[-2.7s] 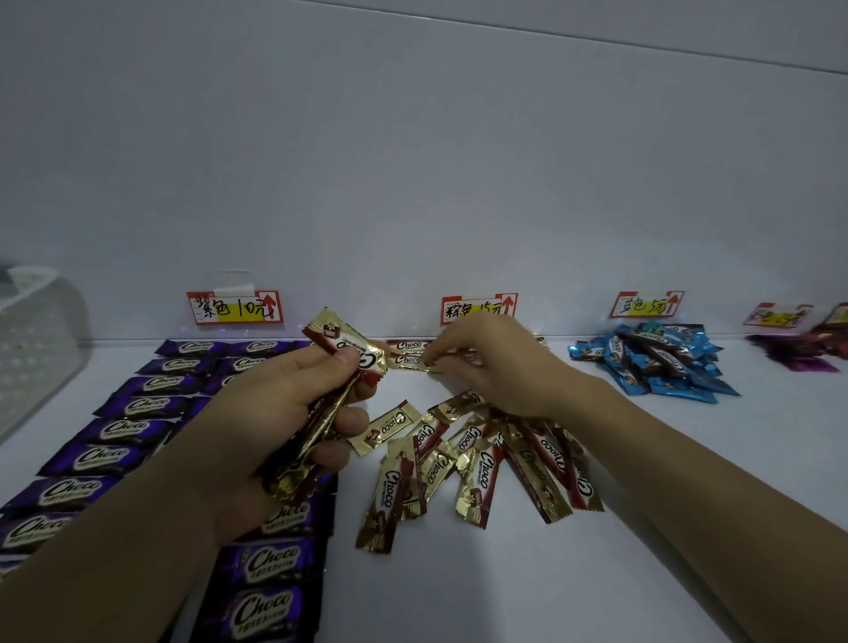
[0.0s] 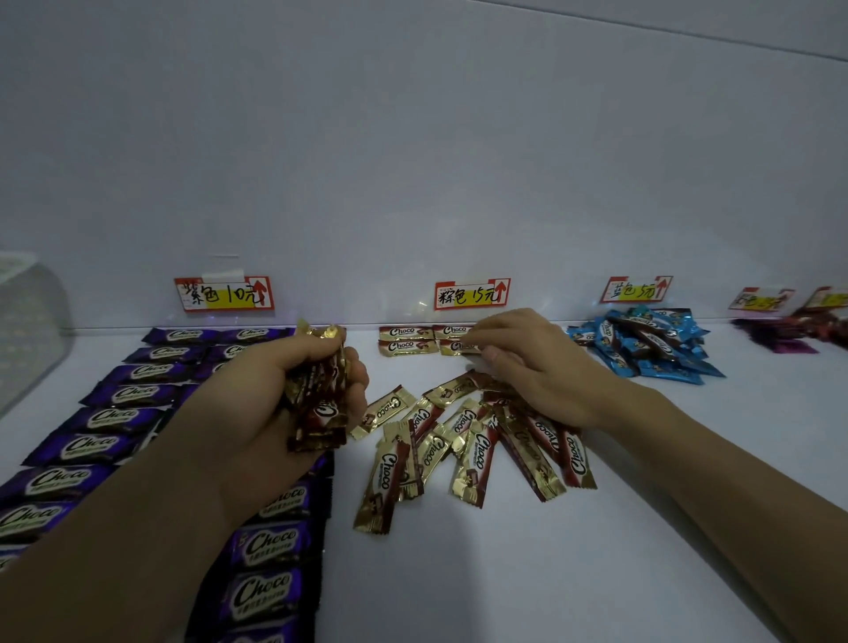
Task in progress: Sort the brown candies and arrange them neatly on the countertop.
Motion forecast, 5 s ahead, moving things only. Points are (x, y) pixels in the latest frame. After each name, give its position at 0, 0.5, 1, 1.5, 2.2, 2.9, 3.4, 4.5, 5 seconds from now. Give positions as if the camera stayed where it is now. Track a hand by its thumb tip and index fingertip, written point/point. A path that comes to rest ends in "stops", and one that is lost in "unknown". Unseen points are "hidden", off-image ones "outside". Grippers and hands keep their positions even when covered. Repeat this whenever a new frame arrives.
bunch of brown-gold candies: hidden hidden (334, 419) (341, 402) (296, 386) (295, 376) (329, 401) (359, 433) (342, 412)
pile of brown-gold candies: (470, 441) (458, 437) (504, 446) (441, 448) (441, 448) (441, 448) (523, 477) (558, 542) (558, 542)
brown-gold Choco candy: hidden hidden hidden (399, 330) (416, 372) (406, 361) (415, 363) stops
brown-gold Choco candy: hidden hidden hidden hidden hidden hidden hidden (438, 411) (484, 355)
right hand: (485, 345)/(459, 337) (478, 429)/(459, 393) (508, 418)/(508, 386) (418, 338)/(406, 339) (426, 353)/(428, 354) (415, 362)/(399, 343) (473, 502)/(449, 448) (444, 382)/(442, 348) (488, 367)/(489, 357)

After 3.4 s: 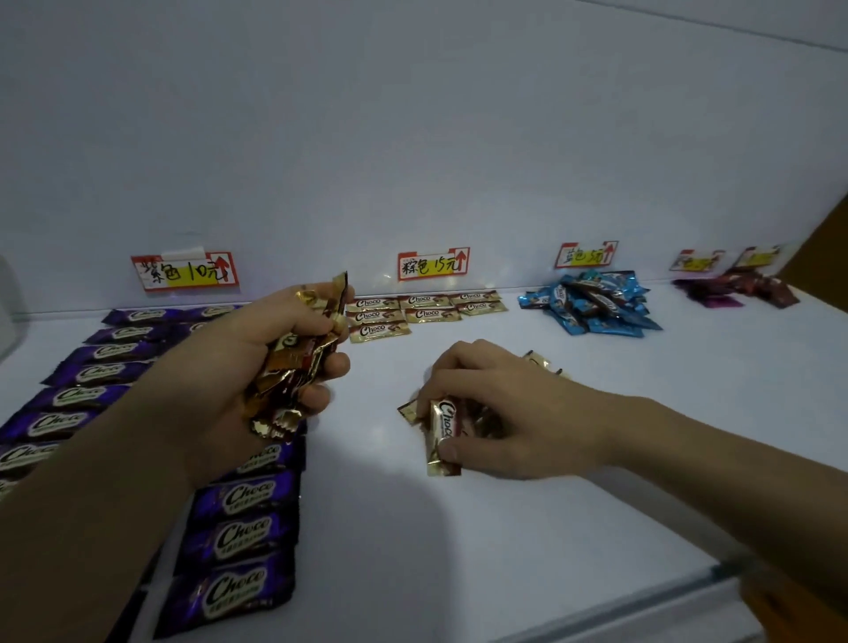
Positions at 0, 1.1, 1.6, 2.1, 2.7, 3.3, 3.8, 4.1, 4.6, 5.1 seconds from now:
bunch of brown-gold candies: (298, 365) (327, 387) (311, 372) (299, 360) (295, 357) (291, 356) (314, 380) (309, 365) (312, 366) (317, 368)
pile of brown-gold candies: (477, 414) (514, 475) stops
brown-gold Choco candy: hidden (400, 361) (445, 319) (442, 342) (431, 326) stops
brown-gold Choco candy: hidden hidden hidden (330, 292) (321, 286) (346, 302) (521, 282) (501, 318) (493, 322) (487, 322)
left hand: (327, 329)/(361, 296) (384, 371)/(395, 338) unknown
right hand: (438, 447)/(415, 402) (403, 335)/(402, 307) (451, 330)/(451, 320) (447, 342)/(432, 334) (442, 329)/(429, 325) (411, 277)/(392, 267) (506, 293)/(497, 284) (506, 326)/(495, 322) (506, 328)/(488, 322) (493, 318)/(480, 300)

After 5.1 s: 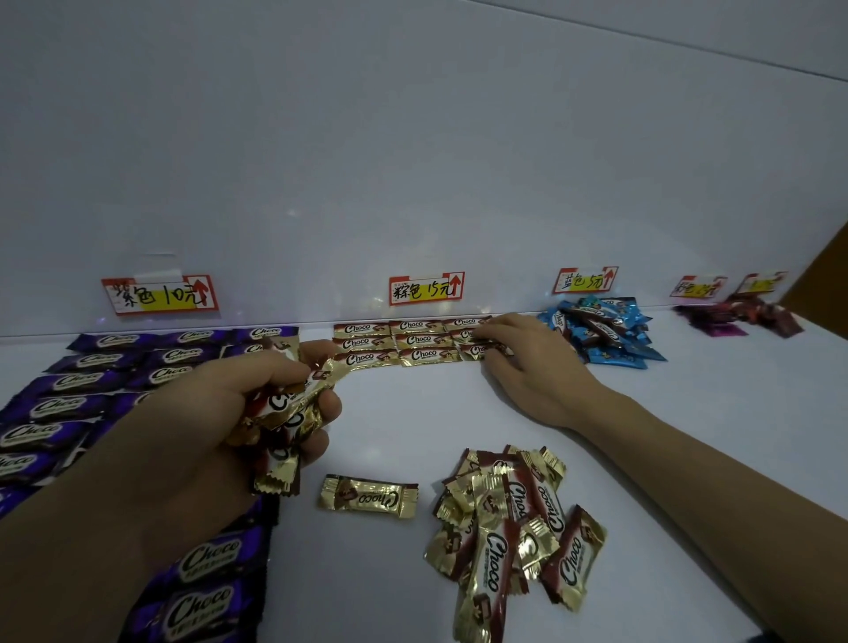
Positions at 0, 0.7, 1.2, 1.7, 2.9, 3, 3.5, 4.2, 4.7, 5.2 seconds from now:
bunch of brown-gold candies: (288, 418) (253, 409) (235, 388) (231, 394) (267, 414) (263, 414) (284, 417) (289, 427) (291, 431) (282, 431)
brown-gold Choco candy: hidden (386, 306) (364, 393) (362, 380) stops
brown-gold Choco candy: hidden hidden (283, 322) (302, 322) (427, 377) stops
brown-gold Choco candy: hidden hidden hidden hidden (293, 352) (299, 346) (361, 382) (507, 360) (501, 378) (492, 369)
left hand: (277, 421)/(337, 410) (330, 351)/(328, 352) (273, 332)/(284, 314) (283, 331)/(292, 311) (321, 358)/(341, 379) (312, 351)/(344, 378) (359, 367)/(364, 390) (333, 358)/(372, 366) (332, 363)/(373, 371) (331, 358)/(361, 366)
right hand: (488, 346)/(474, 326) (398, 312)/(402, 292) (379, 399)/(370, 392) (377, 379)/(361, 375) (434, 372)/(423, 367) (433, 370)/(422, 365) (384, 370)/(370, 349) (505, 365)/(513, 367) (513, 374)/(500, 369) (508, 362)/(492, 356)

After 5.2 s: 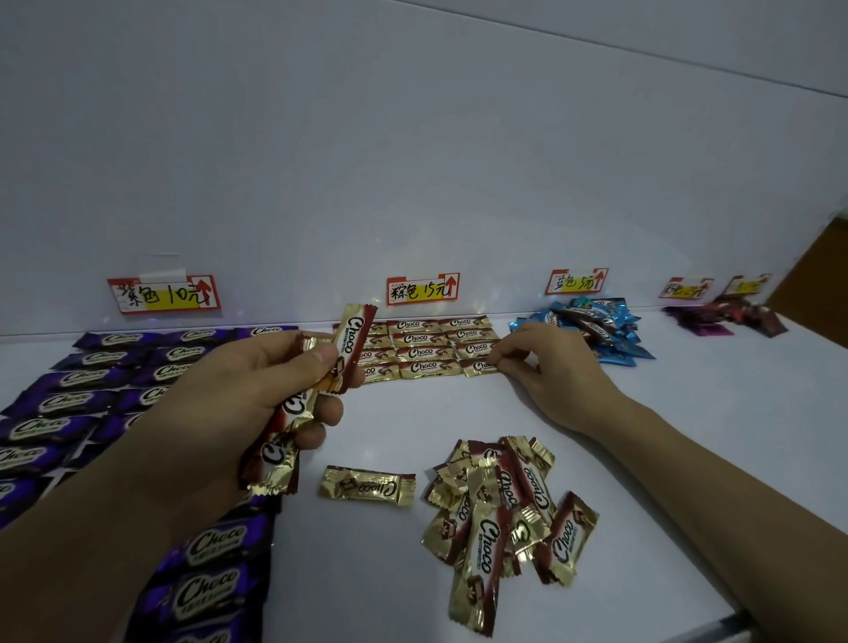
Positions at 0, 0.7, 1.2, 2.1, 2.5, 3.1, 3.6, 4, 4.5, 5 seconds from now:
bunch of brown-gold candies: (286, 422) (270, 386) (251, 392) (245, 398) (262, 405) (283, 394) (274, 403) (274, 458) (319, 408) (283, 417)
brown-gold Choco candy: (347, 345) (424, 326) (389, 383) (363, 393) (370, 394) stops
brown-gold Choco candy: hidden hidden (298, 311) (298, 315) (347, 352) (439, 394) stops
brown-gold Choco candy: hidden hidden hidden hidden hidden hidden hidden (370, 374) (464, 339) (505, 382)
left hand: (333, 351)/(361, 361) (277, 355)/(324, 329) (291, 299)/(300, 328) (282, 319)/(306, 314) (326, 360)/(332, 349) (303, 373)/(333, 320) (312, 350)/(336, 324) (367, 362)/(364, 368) (334, 400)/(352, 320) (333, 352)/(347, 337)
right hand: (502, 360)/(487, 354) (409, 348)/(410, 331) (396, 384)/(396, 349) (375, 394)/(370, 387) (363, 345)/(355, 327) (443, 382)/(444, 374) (434, 390)/(425, 381) (402, 377)/(399, 352) (463, 352)/(452, 332) (510, 382)/(512, 376)

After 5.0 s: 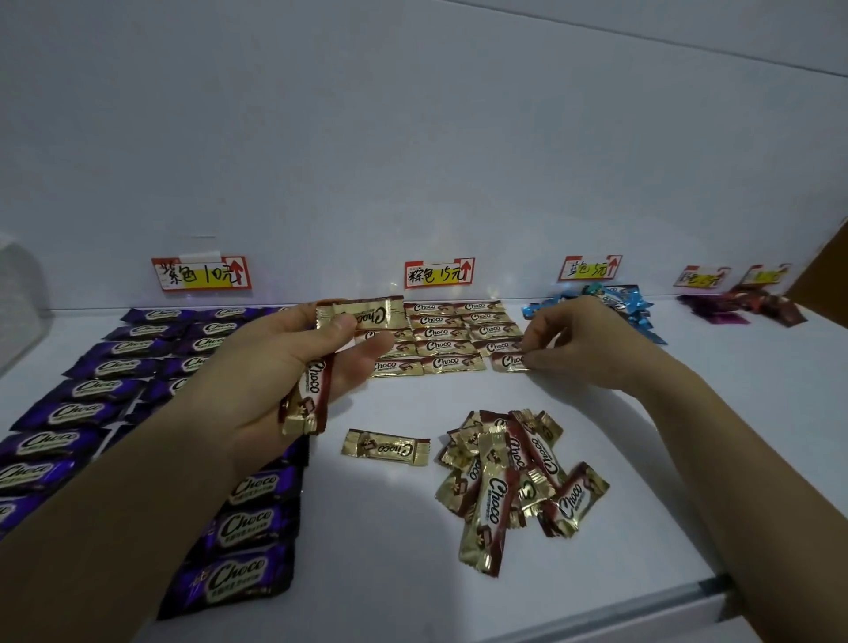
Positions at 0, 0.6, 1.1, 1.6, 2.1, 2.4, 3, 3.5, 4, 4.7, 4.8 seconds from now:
bunch of brown-gold candies: (311, 381) (293, 411) (293, 432) (291, 356) (287, 342) (272, 343) (298, 381) hidden hidden hidden hidden
brown-gold Choco candy: (362, 314) (368, 306) (393, 315) (420, 300) (385, 399) (383, 395) (397, 389) stops
brown-gold Choco candy: hidden hidden hidden hidden (321, 321) (304, 300) (353, 326) (487, 350) (452, 389) (456, 383) (456, 383)
brown-gold Choco candy: hidden hidden hidden hidden hidden hidden hidden (313, 379) (385, 360) (418, 352) (426, 356)
left hand: (357, 322)/(369, 311) (348, 312)/(342, 334) (366, 328)/(372, 327) (301, 358)/(308, 279) (302, 289)/(289, 269) (275, 267)/(256, 263) (331, 299)/(322, 292) (305, 375)/(319, 297) (390, 359)/(403, 329) (391, 353)/(385, 339) (401, 357)/(398, 345)
right hand: (521, 362)/(523, 355) (520, 363)/(508, 358) (487, 297)/(466, 281) (426, 314)/(425, 305) (393, 408)/(378, 386) (395, 398)/(387, 392) (377, 331)/(377, 301) (482, 353)/(472, 339) (464, 390)/(450, 381) (465, 344)/(454, 326) (456, 363)/(452, 335)

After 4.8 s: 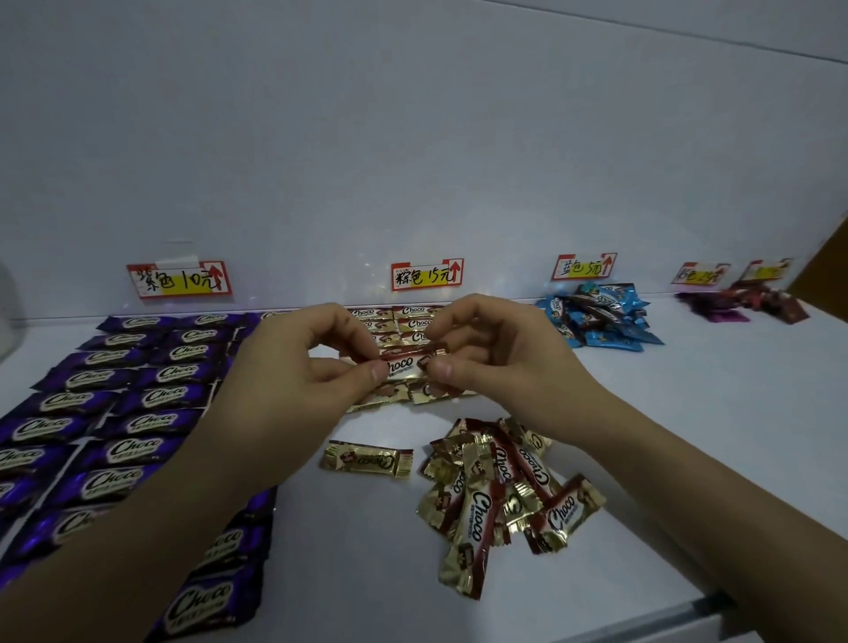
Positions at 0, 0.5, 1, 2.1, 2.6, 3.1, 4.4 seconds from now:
pile of brown-gold candies: (497, 489) (497, 489) (497, 489) (504, 478) (524, 480) (527, 348) (269, 282)
brown-gold Choco candy: (404, 365) (521, 384) (515, 386) (522, 386) (522, 386) (522, 386) hidden
brown-gold Choco candy: (366, 459) (366, 459) (366, 459) (366, 459) (441, 428) hidden hidden
brown-gold Choco candy: hidden hidden hidden hidden hidden (476, 516) (467, 496)
brown-gold Choco candy: hidden hidden hidden hidden hidden (524, 500) (444, 444)
left hand: (380, 365)/(376, 353) (402, 415)/(415, 386) (394, 427)/(418, 396) (597, 473)/(527, 425) (599, 459)/(560, 436) (570, 340)/(545, 340) (288, 210)/(282, 245)
right hand: (438, 370)/(434, 341) (538, 370)/(530, 367) (521, 388)/(507, 380) (578, 336)/(567, 345) (576, 336)/(563, 346) (575, 335)/(562, 348) (443, 445)/(442, 431)

